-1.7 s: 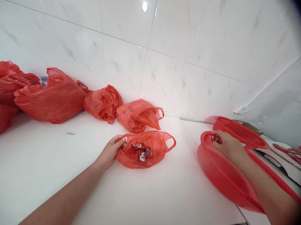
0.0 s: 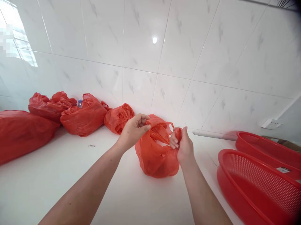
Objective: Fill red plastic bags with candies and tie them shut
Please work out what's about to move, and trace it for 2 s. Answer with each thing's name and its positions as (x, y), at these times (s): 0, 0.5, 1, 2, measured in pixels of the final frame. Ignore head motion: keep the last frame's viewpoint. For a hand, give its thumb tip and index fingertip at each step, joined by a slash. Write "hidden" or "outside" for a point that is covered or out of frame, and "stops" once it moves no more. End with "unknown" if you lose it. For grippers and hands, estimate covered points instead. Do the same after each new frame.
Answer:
red plastic bag: (158, 155) (156, 164) (155, 168) (160, 163)
left hand: (152, 127)/(150, 121) (154, 142)/(153, 136) (143, 147)/(144, 149) (147, 164)/(148, 169)
right hand: (184, 127)/(175, 131) (156, 137)/(157, 144) (153, 144)/(146, 149) (166, 141)/(163, 139)

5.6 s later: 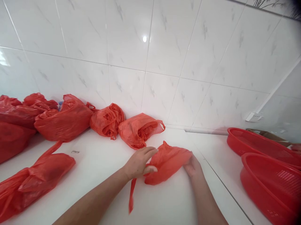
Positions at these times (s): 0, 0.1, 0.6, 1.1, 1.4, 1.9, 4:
red plastic bag: (167, 162) (166, 162) (148, 156) (152, 158) (150, 164) (145, 161) (149, 168)
left hand: (156, 170)/(158, 150) (156, 172)/(157, 150) (140, 150)/(141, 149) (145, 165)/(141, 149) (140, 164)/(144, 167) (135, 154)/(134, 152) (145, 191)/(141, 195)
right hand: (188, 150)/(188, 151) (188, 149)/(188, 150) (151, 164)/(151, 153) (169, 156)/(170, 157) (166, 153)/(165, 148) (156, 159)/(156, 161) (168, 153)/(165, 154)

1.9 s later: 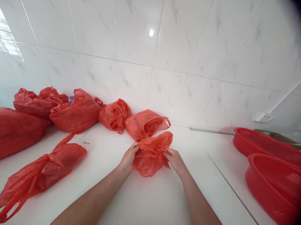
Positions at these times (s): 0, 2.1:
red plastic bag: (151, 154) (154, 161)
left hand: (142, 147)/(141, 146) (151, 182)/(148, 185)
right hand: (162, 153)/(162, 156) (173, 149)/(170, 150)

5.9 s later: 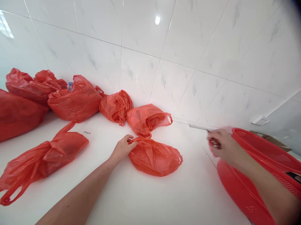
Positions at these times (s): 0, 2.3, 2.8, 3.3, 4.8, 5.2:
red plastic bag: (155, 157) (152, 155) (153, 155) (152, 155) (158, 145) (157, 141)
left hand: (136, 142)/(134, 138) (137, 141)/(134, 142) (137, 141)/(135, 142) (136, 142)/(134, 142) (137, 133)/(141, 125) (138, 119)/(138, 121)

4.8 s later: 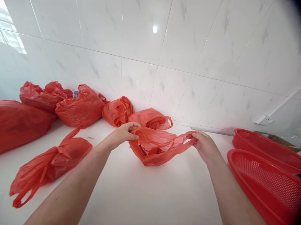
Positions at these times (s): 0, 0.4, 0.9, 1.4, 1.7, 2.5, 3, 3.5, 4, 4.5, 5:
red plastic bag: (158, 148) (157, 144) (159, 147) (158, 149) (160, 153) (157, 156) (156, 157) (155, 157) (155, 158) (157, 161) (138, 160)
left hand: (138, 137)/(141, 129) (138, 123)/(138, 125) (148, 120)/(147, 122) (148, 122)/(148, 123) (155, 122)/(159, 125) (150, 136)/(150, 140) (152, 138)/(150, 143) (152, 139)/(151, 144) (146, 151)/(146, 156) (151, 163)/(151, 160) (127, 157)/(140, 150)
right hand: (192, 134)/(193, 136) (195, 123)/(195, 126) (191, 122)/(188, 126) (178, 126)/(168, 130) (160, 132)/(158, 126) (163, 132)/(159, 139) (159, 142)/(156, 135) (158, 140)/(152, 135) (159, 140)/(159, 136) (162, 139)/(162, 141) (161, 141)/(161, 141)

